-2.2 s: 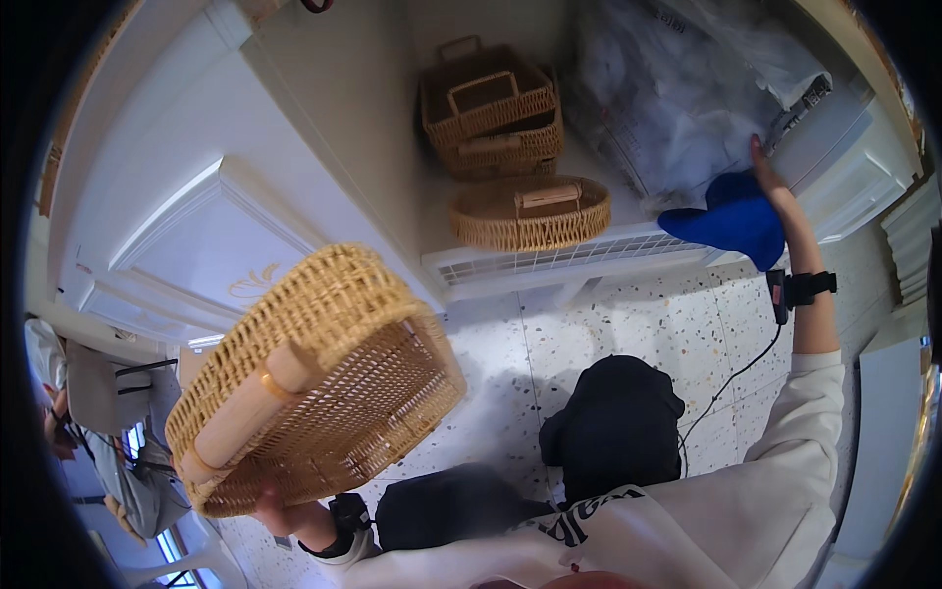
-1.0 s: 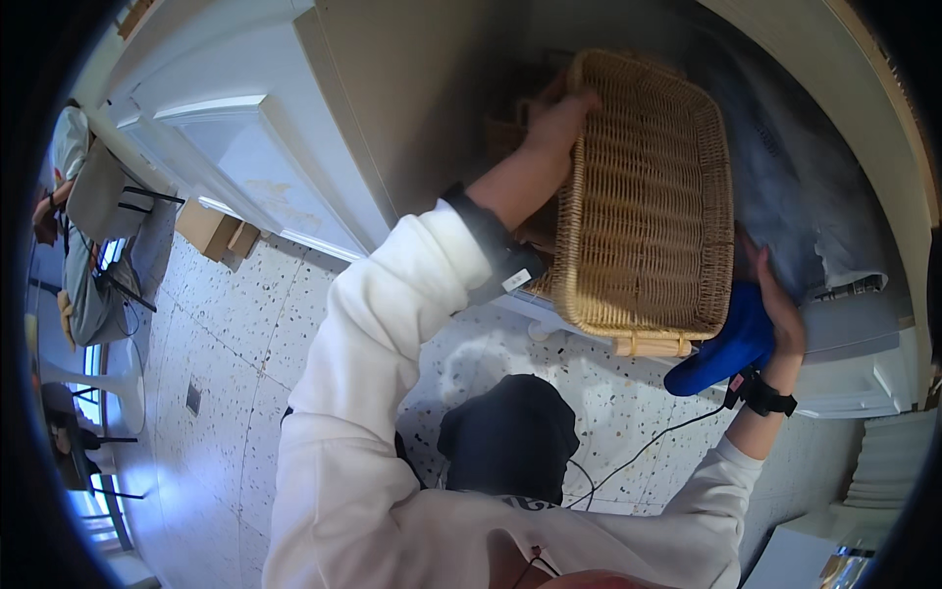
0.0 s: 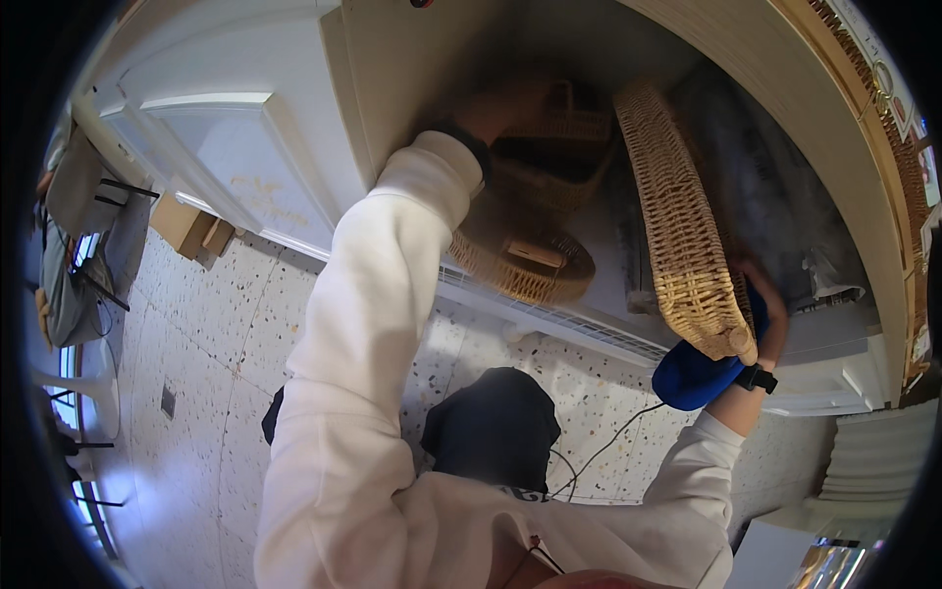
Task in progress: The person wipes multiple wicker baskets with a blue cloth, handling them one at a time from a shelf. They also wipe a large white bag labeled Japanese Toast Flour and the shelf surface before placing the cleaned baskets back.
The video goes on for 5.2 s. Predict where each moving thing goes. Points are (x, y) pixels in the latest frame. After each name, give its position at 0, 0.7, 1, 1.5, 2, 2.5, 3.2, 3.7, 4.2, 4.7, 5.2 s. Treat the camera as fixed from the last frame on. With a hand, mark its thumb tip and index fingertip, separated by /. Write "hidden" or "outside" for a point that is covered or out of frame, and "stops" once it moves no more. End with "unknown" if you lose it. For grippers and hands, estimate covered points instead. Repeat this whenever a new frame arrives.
rectangular wicker basket with wooden handles: (687, 221) (575, 166) (567, 152) (548, 173) (548, 173) (548, 173) (548, 173) (548, 173) (579, 129) (566, 123) (563, 132)
blue cloth: (699, 368) (643, 243) (624, 214) (626, 203) (681, 226) (668, 243) (625, 250) hidden hidden hidden hidden
wicker basket with upright loop handles: (556, 115) (597, 70) (589, 82) (578, 113) (569, 123) (560, 121) (577, 111) (575, 95) (569, 87) (565, 79) (563, 93)
rectangular wicker basket with wooden handles: (548, 169) (548, 169) (548, 169) (548, 169) (548, 169) (548, 169) (548, 169) (562, 167) (570, 165) (566, 161) (575, 173)
left hand: (566, 108)/(568, 93) (600, 32)/outside (592, 64)/(633, 33) (567, 112)/(597, 79) (539, 104)/(571, 84) (550, 130)/(575, 87) (580, 141)/(612, 75) (605, 200)/(623, 190) (617, 188)/(629, 180) (608, 193)/(609, 184) (602, 174)/(646, 168)
right hand: (745, 280)/(738, 257) (658, 183)/(649, 173) (651, 149)/(649, 141) (641, 120)/(644, 114) (665, 164)/(651, 166) (633, 191)/(622, 191) (611, 210)/(603, 202) unknown

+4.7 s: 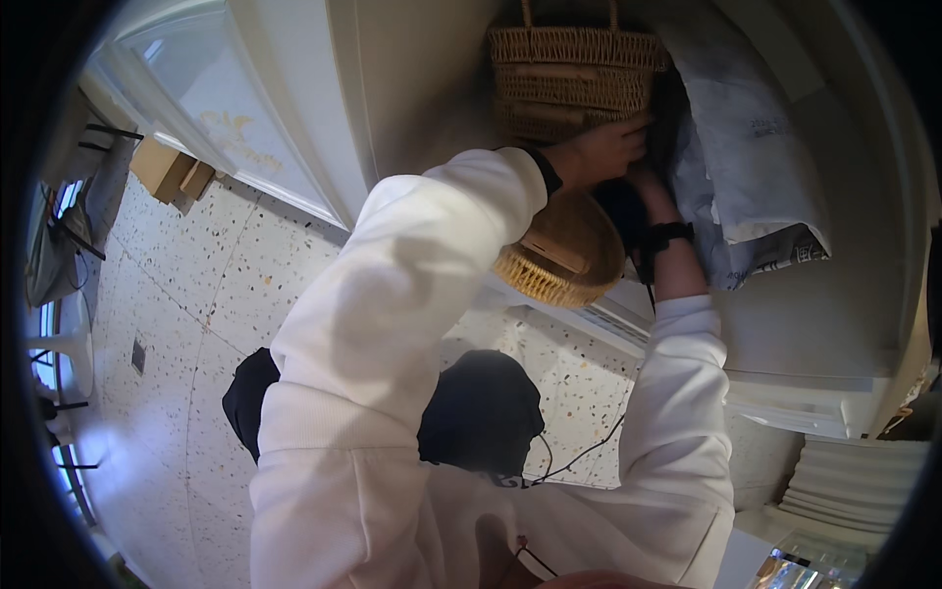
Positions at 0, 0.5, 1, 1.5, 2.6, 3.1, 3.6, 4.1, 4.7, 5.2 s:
rectangular wicker basket with wooden handles: (571, 78) (566, 86) (568, 77) (565, 65) (552, 105) (552, 115) (542, 122) (541, 123) (541, 123) hidden
blue cloth: hidden hidden hidden hidden (653, 208) (667, 208) (683, 229) (686, 233) (716, 223) (731, 245)
wicker basket with upright loop handles: (574, 41) (571, 54) (575, 49) (573, 37) (575, 64) stops
oval wicker basket: (559, 253) (559, 253) (559, 253) (559, 253) (559, 253) (559, 253) (559, 253) (586, 195) (590, 200) (545, 200)
rectangular wicker basket with wooden handles: (567, 115) (573, 125) (571, 122) (566, 108) (542, 130) (541, 135) (534, 138) hidden hidden hidden
large rectangular wicker basket with wooden handles: hidden hidden hidden hidden (642, 126) (655, 131) (661, 154) (682, 129) (701, 137) (703, 149)
left hand: (604, 162)/(606, 154) (600, 143)/(648, 143) (603, 140)/(646, 157) (590, 149)/(639, 171) (554, 177)/(584, 186) (549, 178)/(578, 178) (552, 183)/(584, 181) (539, 165)/(552, 161) (593, 152)/(572, 161) (555, 140)/(532, 156)

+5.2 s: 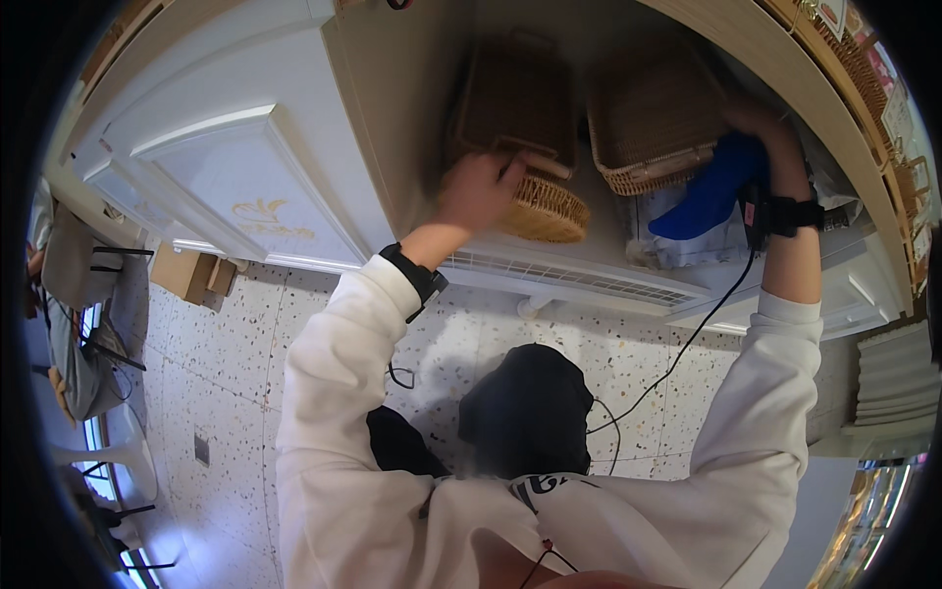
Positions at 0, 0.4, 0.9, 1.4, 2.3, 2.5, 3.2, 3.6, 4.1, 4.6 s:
blue cloth: (709, 188) (705, 259) (659, 425) (612, 468) (462, 357) (422, 381) (269, 367) (282, 387) (341, 406) (373, 385)
oval wicker basket: (530, 203) (520, 231) hidden hidden (444, 259) stops
large rectangular wicker basket with wooden handles: (655, 115) (623, 117) (595, 198) (543, 259) (170, 343) (215, 365) (290, 352) (284, 350) (292, 373) (297, 369)
left hand: (525, 155)/(513, 174) (499, 160)/(490, 167) (496, 192)/(506, 165) (420, 336)/(407, 247) (116, 375)/(121, 354) (162, 388)/(171, 366) (249, 376)/(253, 356) (247, 379)/(252, 363) (245, 384)/(254, 371) (253, 386)/(258, 370)
right hand: (714, 100)/(715, 88) (719, 158)/(708, 91) (725, 316)/(732, 216) (641, 391)/(673, 325) (409, 337)/(451, 312) (378, 362)/(412, 353) (259, 370)/(242, 362) (271, 381)/(261, 377) (337, 415)/(328, 416) (363, 404)/(360, 401)

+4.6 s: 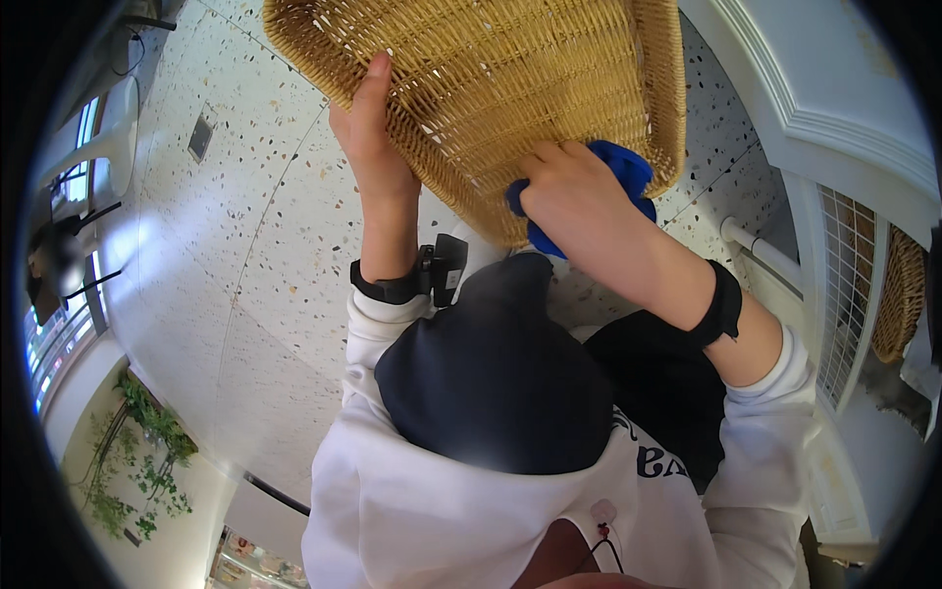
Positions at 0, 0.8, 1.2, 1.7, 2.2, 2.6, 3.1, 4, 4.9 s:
blue cloth: (592, 194) (510, 100) (563, 179) (528, 46) (564, 154) (480, 12) (528, 96) (481, 187) (606, 176)
large rectangular wicker basket with wooden handles: (493, 81) (507, 97) (500, 87) (501, 94) (473, 83) (487, 77) (430, 54) (508, 33) (559, 71)
left hand: (364, 62)/(388, 36) (411, 59)/(421, 62) (409, 59)/(411, 62) (400, 70)/(414, 57) (380, 70)/(385, 66) (420, 108)/(406, 64) (370, 105)/(353, 68) (455, 100)/(407, 62) (535, 140)/(480, 80)
right hand: (551, 208)/(545, 199) (517, 64)/(480, 45) (548, 202)/(516, 196) (476, 44)/outside (565, 167)/(530, 151) (485, 7)/outside (555, 106)/(523, 75) (493, 205)/(464, 187) (599, 63)/(552, 54)

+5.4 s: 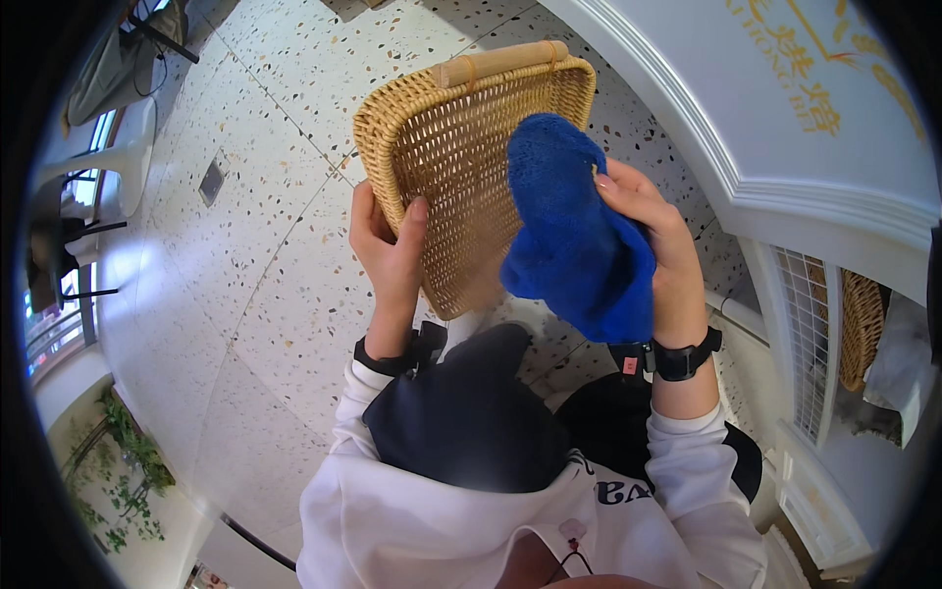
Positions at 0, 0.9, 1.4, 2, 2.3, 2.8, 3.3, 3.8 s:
blue cloth: (577, 236) (563, 154) (535, 217) (585, 229) (548, 274) (548, 235) (584, 229) (413, 167)
large rectangular wicker basket with wooden handles: (471, 177) (479, 206) (467, 184) (379, 157) (458, 186) (496, 164) (392, 210) (413, 217)
left hand: (420, 195)/(397, 175) (436, 206)/(408, 152) (424, 198)/(380, 146) (303, 203)/(290, 174) (367, 233)/(348, 169) (349, 212)/(411, 195) (378, 208)/(353, 142) (399, 208)/(374, 147)
right hand: (606, 176)/(557, 145) (563, 149)/(549, 123) (527, 226)/(524, 212) (587, 204)/(586, 176) (535, 210)/(547, 183) (564, 184)/(593, 160) (590, 208)/(605, 175) (427, 204)/(410, 176)

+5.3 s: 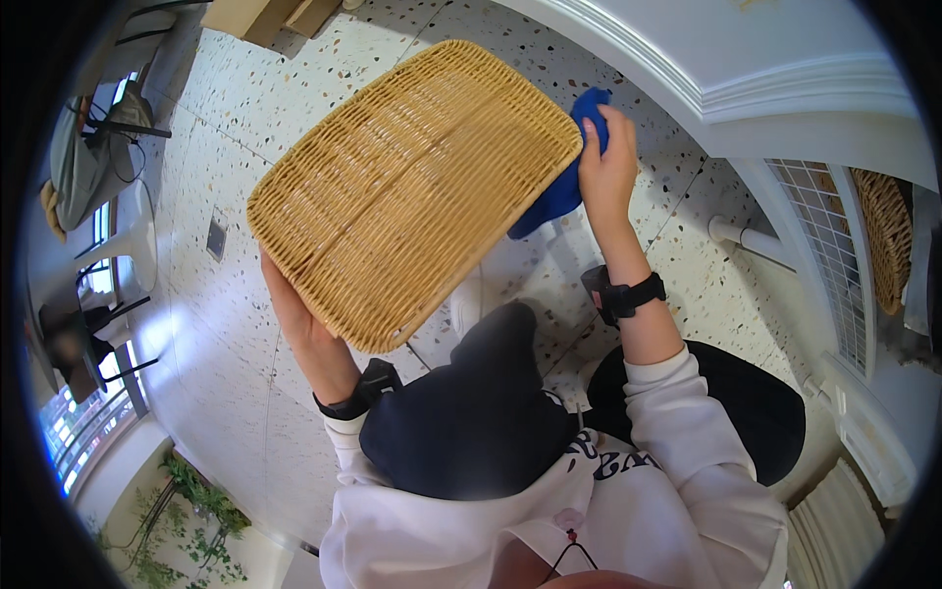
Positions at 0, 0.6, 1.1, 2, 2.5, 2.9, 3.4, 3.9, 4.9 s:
blue cloth: (567, 174) (574, 216) (607, 179) (512, 154) (576, 171) (441, 183) (538, 166) (537, 154) (532, 150)
large rectangular wicker basket with wooden handles: (412, 191) (427, 217) (437, 228) (478, 209) (441, 218) (449, 200) (439, 201) (439, 206) (419, 195)
left hand: (273, 232)/(300, 201) (273, 264)/(296, 242) (307, 290)/(329, 287) (409, 265)/(395, 283) (290, 248)/(329, 226) (304, 224)/(343, 193) (307, 235)/(354, 204) (295, 245)/(351, 203) (274, 246)/(318, 194)
right hand: (583, 123)/(593, 109) (572, 145)/(557, 138) (600, 125)/(586, 109) (449, 236)/(479, 215) (579, 110)/(584, 116) (363, 222)/(386, 203) (470, 135)/(480, 135) (529, 84)/(539, 88) (490, 128)/(498, 130)

